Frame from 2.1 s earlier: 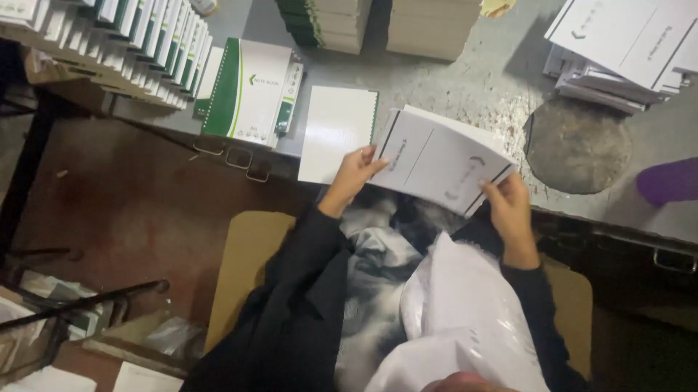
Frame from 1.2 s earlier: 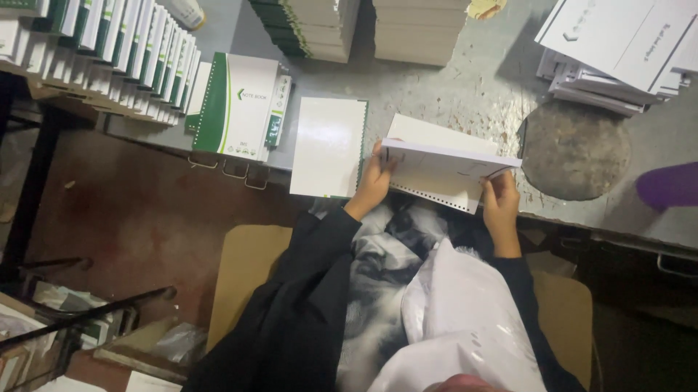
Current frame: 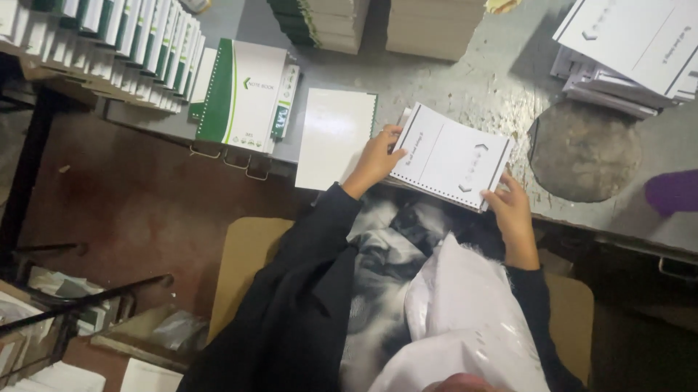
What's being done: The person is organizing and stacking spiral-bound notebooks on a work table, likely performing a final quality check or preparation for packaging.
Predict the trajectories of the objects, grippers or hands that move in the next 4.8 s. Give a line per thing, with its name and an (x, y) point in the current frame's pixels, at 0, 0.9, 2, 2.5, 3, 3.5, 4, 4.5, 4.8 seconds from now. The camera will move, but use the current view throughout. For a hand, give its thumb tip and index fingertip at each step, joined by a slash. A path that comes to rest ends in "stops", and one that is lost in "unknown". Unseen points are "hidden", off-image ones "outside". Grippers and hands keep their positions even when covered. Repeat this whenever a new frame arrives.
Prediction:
green and white notebook front cover: (335, 138) (335, 138) (335, 138) (335, 138) (335, 138) (335, 138) (315, 122) (394, 163) (415, 209)
left hand: (407, 151)/(401, 130) (402, 154)/(395, 133) (404, 146)/(395, 134) (392, 186)/(389, 148) (391, 180)/(390, 149) (384, 193)/(379, 142) (282, 168)/(284, 155) (302, 185)/(339, 168) (370, 214)/(368, 197)
right hand: (479, 189)/(497, 172) (491, 185)/(501, 176) (488, 187)/(500, 178) (467, 212)/(495, 180) (470, 209)/(494, 180) (472, 210)/(508, 176) (453, 200)/(460, 181) (449, 204)/(459, 191) (478, 202)/(487, 193)

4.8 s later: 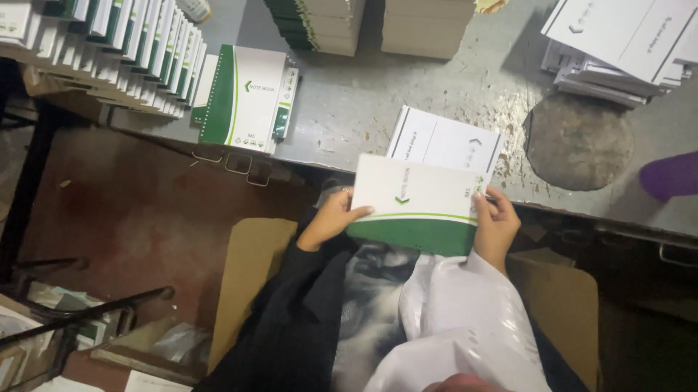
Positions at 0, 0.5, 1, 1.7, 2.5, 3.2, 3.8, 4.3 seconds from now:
green and white notebook front cover: (417, 206) (442, 155) (448, 152) (447, 153) (446, 152) (447, 152) (443, 154) (439, 173)
left hand: (373, 211)/(370, 195) (395, 155)/(384, 134) (403, 151)/(390, 130) (404, 153)/(391, 135) (404, 154)/(392, 135) (403, 151)/(391, 134) (386, 161)/(378, 146) (382, 196)/(386, 202)
right hand: (478, 196)/(487, 186) (481, 191)/(494, 178) (486, 181)/(499, 170) (484, 182)/(497, 171) (485, 181)/(497, 170) (486, 181)/(500, 168) (498, 201)/(524, 180) (497, 205)/(490, 210)

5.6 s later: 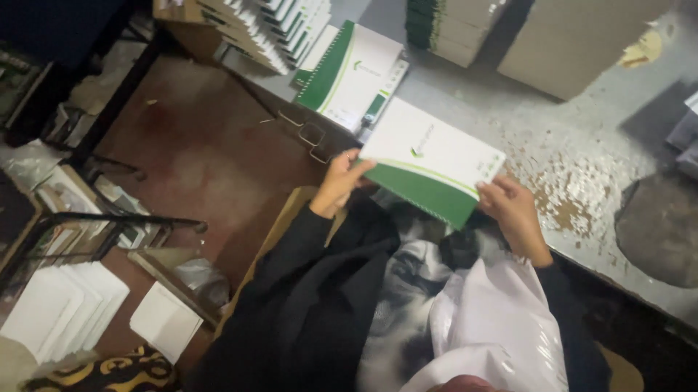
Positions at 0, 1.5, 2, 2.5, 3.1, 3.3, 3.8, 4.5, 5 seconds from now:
green and white notebook front cover: (430, 161) (356, 76) stops
green and white notebook front cover: hidden outside outside (456, 27) (455, 153) (448, 158) (424, 157) (426, 140) (428, 139)
white punched back cover: hidden outside outside outside outside outside (580, 191) (536, 191) (537, 191)
left hand: (375, 160)/(370, 154) (302, 73)/(298, 72) (297, 77)/(292, 81) (366, 107)/(344, 76) (406, 148)/(395, 137) (412, 177)/(409, 161) (422, 196)/(412, 185) (415, 169)/(406, 174) (451, 233)/(447, 235)
right hand: (477, 181)/(483, 175) (387, 82)/(395, 84) outside (451, 65)/(440, 59) outside outside/(651, 1) (599, 224)/(588, 233) (608, 212)/(589, 218) outside

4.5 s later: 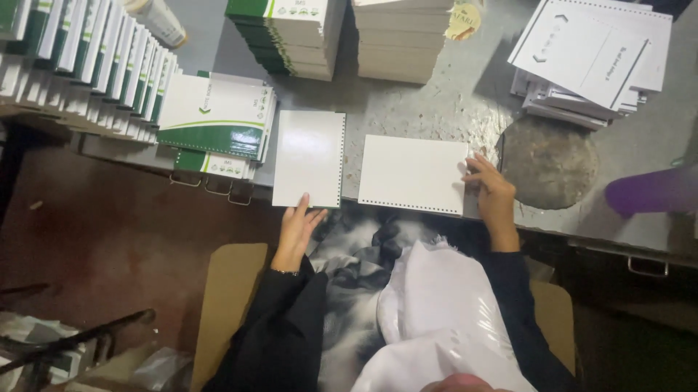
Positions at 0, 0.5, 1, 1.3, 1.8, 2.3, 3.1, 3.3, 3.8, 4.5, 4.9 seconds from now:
white punched back cover: (413, 174) (406, 202) stops
printed punched page block: (589, 52) (588, 51) (606, 41) (610, 38) (609, 38) (504, 134) (403, 181) (421, 170) (422, 172) stops
left hand: (306, 192)/(305, 196) (360, 238)/(359, 240) (361, 234)/(361, 232) (363, 234)/(363, 229) (368, 218)/(376, 214) (400, 160)/(451, 200) (368, 183)/(352, 162) (379, 170)/(356, 149) (387, 177)/(370, 151) (376, 173)/(374, 157) (374, 173)/(375, 158)
right hand: (475, 171)/(464, 181) (549, 82)/(568, 63) (591, 73)/(588, 69) (544, 69)/(559, 56) (582, 46)/(584, 37) (567, 126)/(560, 118) (442, 194)/(448, 174) (458, 187)/(469, 171) (449, 187)/(476, 161) (453, 192)/(456, 176) (451, 192)/(454, 179)

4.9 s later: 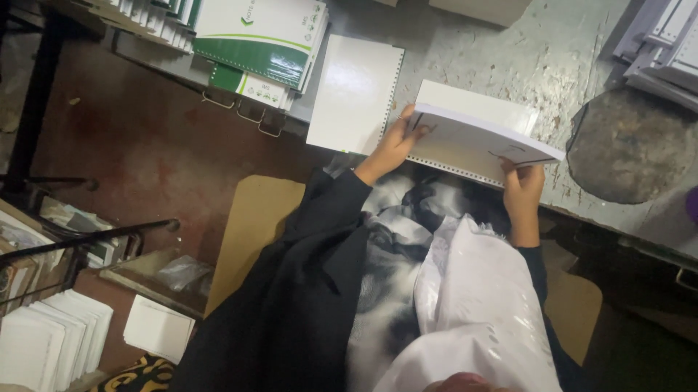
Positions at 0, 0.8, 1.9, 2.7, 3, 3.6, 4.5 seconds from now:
printed punched page block: (483, 137) (491, 137) (490, 120) (481, 117) (484, 117) (489, 123) (493, 119)
left hand: (429, 124)/(434, 106) (427, 123)/(434, 110) (421, 118)/(417, 104) (421, 124)/(415, 109) (423, 124)/(415, 109) (423, 124)/(416, 109) (422, 138)/(413, 120)
right hand: (508, 160)/(516, 147) (521, 162)/(523, 147) (525, 161)/(539, 146) (515, 165)/(528, 151) (517, 166)/(531, 150) (521, 162)/(528, 152) (506, 181)/(531, 155)

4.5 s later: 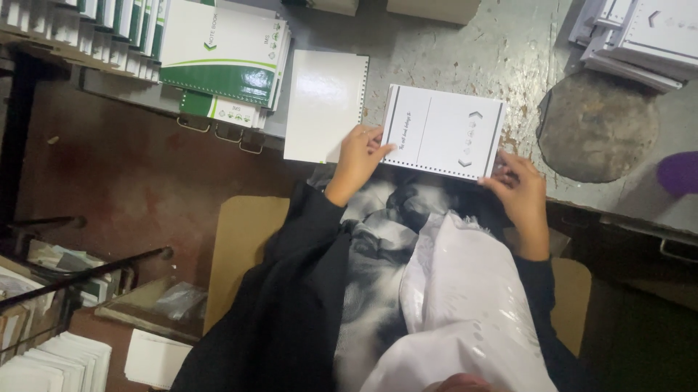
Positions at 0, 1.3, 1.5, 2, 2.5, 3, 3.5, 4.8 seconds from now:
green and white notebook front cover: (325, 106) (325, 106) (325, 106) (316, 108) (410, 109) (429, 180) (452, 145) (443, 133)
printed punched page block: (442, 132) (438, 130) (435, 133) (416, 160) (416, 160) (416, 160) (416, 160) hidden
left hand: (392, 147)/(382, 130) (382, 168)/(378, 147) (383, 168)/(377, 146) (320, 154)/(330, 134) (351, 173)/(351, 166) (363, 185)/(355, 160) (383, 147)/(383, 136) (388, 133)/(382, 118)
right hand: (479, 179)/(499, 152) (481, 184)/(495, 165) (482, 184)/(494, 164) (500, 176)/(509, 161) (398, 190)/(411, 175) (491, 176)/(504, 161) (500, 173)/(516, 162) (491, 151)/(503, 142)

